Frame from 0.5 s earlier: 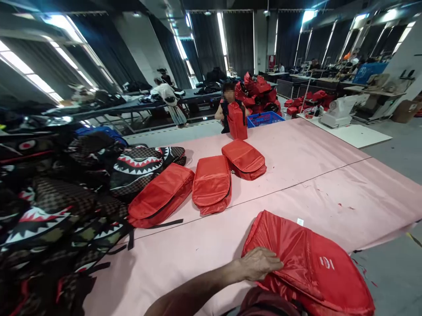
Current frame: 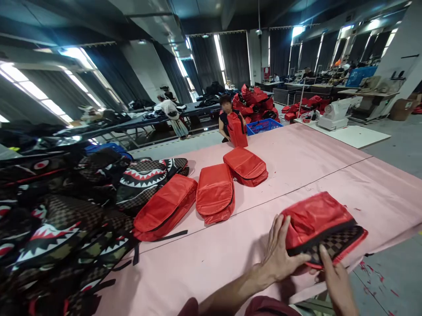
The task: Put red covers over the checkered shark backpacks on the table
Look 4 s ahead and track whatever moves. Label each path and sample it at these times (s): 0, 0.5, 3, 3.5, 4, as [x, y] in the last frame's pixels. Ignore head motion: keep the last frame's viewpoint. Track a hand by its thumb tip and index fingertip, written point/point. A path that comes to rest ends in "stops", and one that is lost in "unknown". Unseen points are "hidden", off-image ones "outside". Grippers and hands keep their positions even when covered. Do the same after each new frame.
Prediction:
checkered shark backpack with red lining: [321, 230] [324, 254] outside outside outside
left hand: [308, 264]/[289, 219] [290, 232]/[296, 211] outside/[411, 315] unknown
right hand: [319, 246]/[313, 262] [327, 304]/outside outside outside outside

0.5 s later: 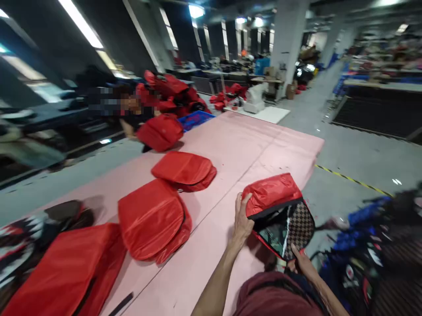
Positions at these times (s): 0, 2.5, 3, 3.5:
checkered shark backpack with red lining: [278, 215] [344, 231] [332, 232] [328, 228]
left hand: [251, 214]/[250, 195] [328, 206]/[324, 218] unknown
right hand: [290, 247]/[295, 268] [352, 204]/[347, 211] [354, 217]/[346, 216] [352, 214]/[358, 231]

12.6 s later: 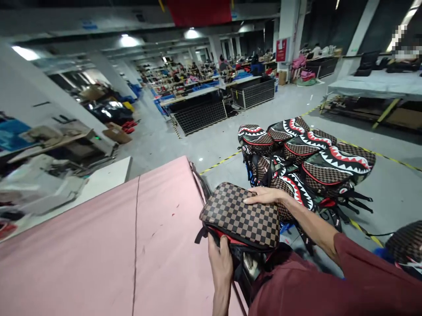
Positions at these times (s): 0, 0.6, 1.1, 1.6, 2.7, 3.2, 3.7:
checkered shark backpack with red lining: [241, 219] [273, 141] [296, 181] [288, 178] hidden hidden hidden
left hand: [222, 232]/[215, 220] [306, 205]/[270, 174] [288, 241]/[288, 217] [285, 252]/[283, 228] [223, 299]/[216, 289] outside outside
right hand: [245, 200]/[246, 199] [323, 133]/[327, 146] [316, 191]/[309, 186] [270, 190]/[265, 180] unknown

